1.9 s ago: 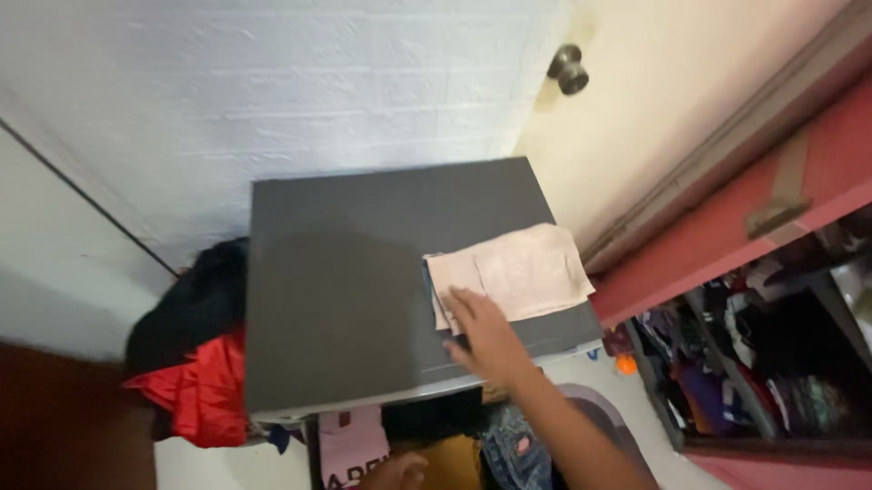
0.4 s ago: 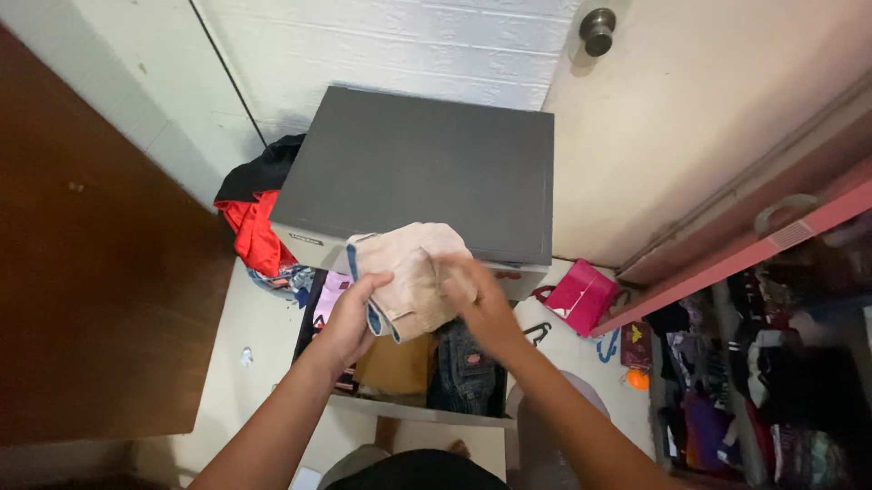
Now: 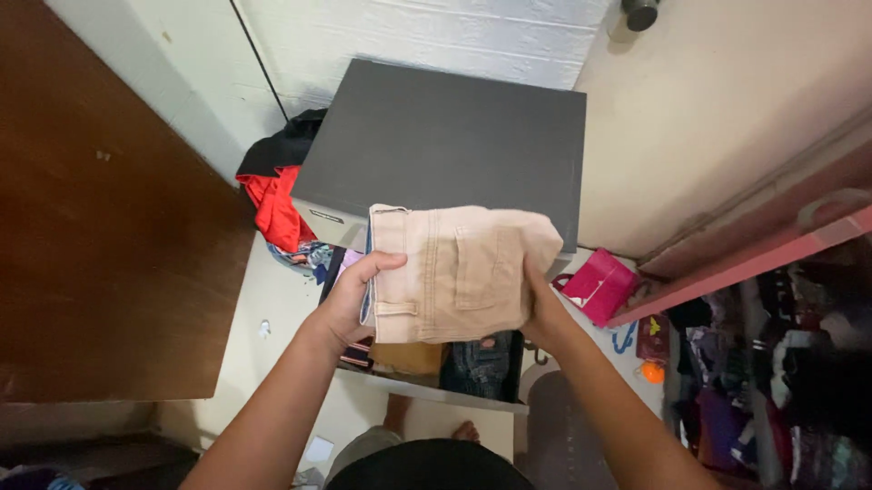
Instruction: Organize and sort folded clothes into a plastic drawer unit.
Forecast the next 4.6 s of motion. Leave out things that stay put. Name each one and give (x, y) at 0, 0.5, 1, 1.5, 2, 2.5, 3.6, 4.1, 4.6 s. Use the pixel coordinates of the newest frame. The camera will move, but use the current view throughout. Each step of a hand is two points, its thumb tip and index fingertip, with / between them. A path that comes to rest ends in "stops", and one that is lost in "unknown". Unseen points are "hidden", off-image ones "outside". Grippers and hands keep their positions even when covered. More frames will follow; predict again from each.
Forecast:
folded beige shorts: (456, 274) (435, 365) (436, 352) (443, 349) (443, 349) (443, 349) hidden hidden hidden
gray plastic drawer with mixed clothes: (416, 381) (416, 381) (416, 381) (416, 381) (416, 381) (423, 397) (439, 265) (428, 269) (428, 269)
left hand: (395, 255)/(430, 252) (384, 349)/(380, 345) (379, 361)/(371, 365) (358, 388)/(353, 401) (349, 368)/(346, 378) (342, 346)/(338, 374) (327, 232)/(362, 247) (333, 270)/(351, 279) (345, 329)/(356, 329)
right hand: (528, 261)/(494, 258) (486, 368)/(488, 363) (492, 382)/(497, 367) (531, 458)/(521, 448) (504, 403)/(500, 420) (514, 384)/(496, 408) (559, 279)/(521, 281) (555, 310)/(523, 313) (522, 356)/(515, 357)

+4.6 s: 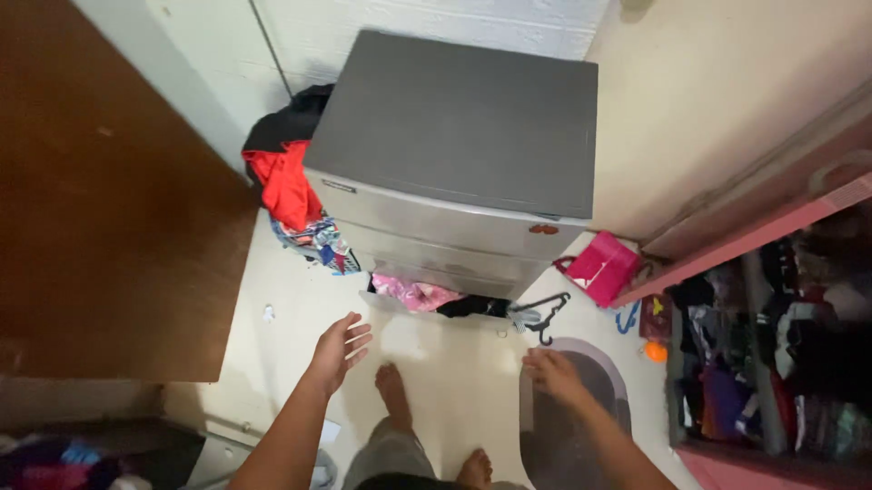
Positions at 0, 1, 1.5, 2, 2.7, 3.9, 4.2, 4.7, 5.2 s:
gray Megabox drawer with colorful shirts: (443, 222) (443, 222) (443, 222) (450, 224) (434, 257) (412, 345) (408, 360) (413, 363) (415, 353)
left hand: (349, 319)/(361, 321) (327, 205)/(332, 196) (330, 204)/(315, 180) (337, 209)/(312, 182) (312, 236)/(297, 207) (267, 302)/(260, 284) (260, 314)/(251, 300) (262, 322)/(259, 301) (262, 302)/(256, 286)
right hand: (536, 353)/(528, 355) (573, 271)/(565, 275) (581, 246)/(607, 250) (579, 262)/(611, 252) (567, 298)/(591, 282) (565, 405)/(577, 395) (560, 422)/(573, 410) (560, 415)/(561, 391) (563, 408)/(575, 392)

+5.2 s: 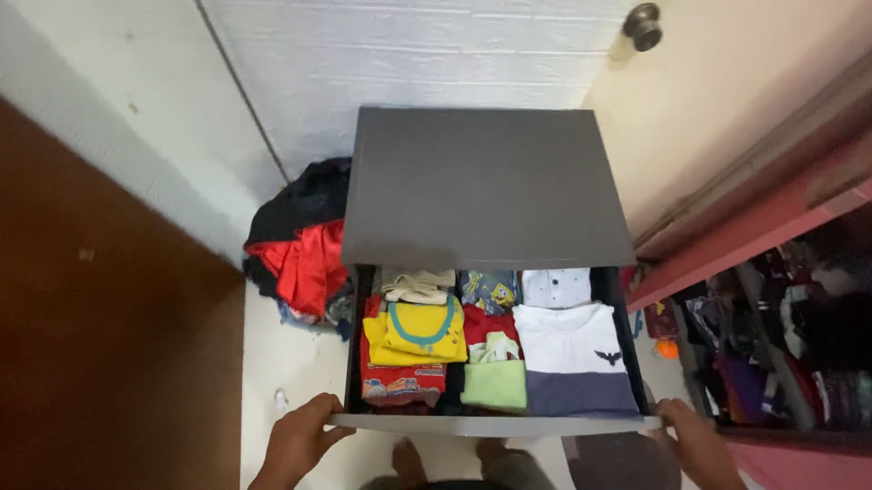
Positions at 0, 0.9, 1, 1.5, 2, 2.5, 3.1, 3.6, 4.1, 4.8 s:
gray Megabox drawer with colorful shirts: (493, 421) (483, 289) (484, 288) (486, 274) stops
gray plastic drawer with folded trousers: hidden hidden hidden (474, 316) (474, 316) (474, 316) (478, 315) (479, 347) (484, 388) (459, 368)
left hand: (351, 430)/(337, 415) (360, 279)/(360, 244) (359, 282)/(357, 246) (361, 289)/(359, 246) (374, 355)/(363, 333) (391, 342)/(372, 330) (388, 322)/(386, 312) (403, 359)/(389, 344) (399, 408)/(394, 397) (443, 391)/(426, 368)
right hand: (649, 435)/(653, 415) (615, 281)/(616, 234) (612, 278)/(616, 232) (599, 287)/(612, 238) (586, 349)/(601, 325) (572, 320)/(586, 306) (563, 310)/(564, 291) (562, 346)/(567, 332) (577, 387)/(577, 383) (558, 372)/(568, 364)

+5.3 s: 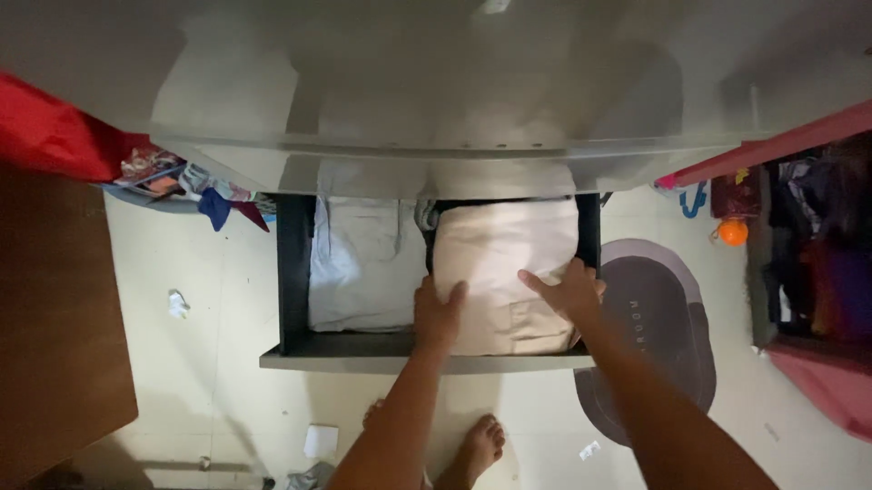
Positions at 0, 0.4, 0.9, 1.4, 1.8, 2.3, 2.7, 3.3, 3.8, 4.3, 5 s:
folded cream trousers: (507, 275) (527, 293) outside hidden hidden outside outside outside stops
left hand: (463, 285)/(441, 277) (423, 273)/(410, 276) (368, 281)/(355, 265) unknown
right hand: (524, 275)/(580, 255) (546, 286)/(572, 273) (704, 351)/(721, 308) unknown

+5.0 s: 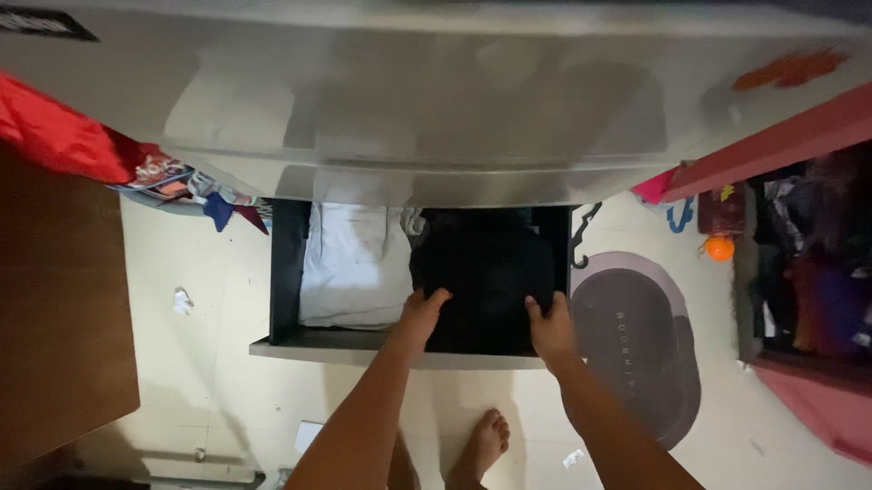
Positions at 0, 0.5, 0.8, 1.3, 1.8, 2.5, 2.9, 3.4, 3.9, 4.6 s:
black garment with straps: (484, 286) (508, 338) (531, 362) hidden hidden outside outside outside stops
left hand: (448, 291)/(439, 297) (494, 383)/(462, 334) unknown
right hand: (531, 297)/(546, 293) (590, 384)/(539, 377) outside/(676, 414) unknown

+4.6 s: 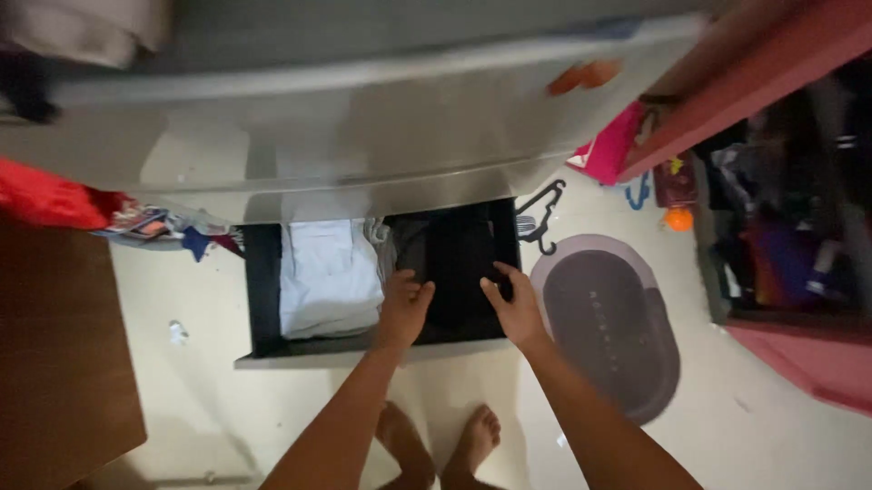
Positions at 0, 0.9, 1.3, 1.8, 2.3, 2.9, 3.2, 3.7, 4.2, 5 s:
small folded black garment: (459, 272) (451, 315) (440, 310) (207, 229) outside outside outside outside outside outside
left hand: (430, 287)/(412, 275) (434, 316)/(418, 300) (398, 406)/(383, 356) unknown
right hand: (484, 282)/(496, 264) (483, 318)/(489, 307) (504, 372)/(494, 347) unknown

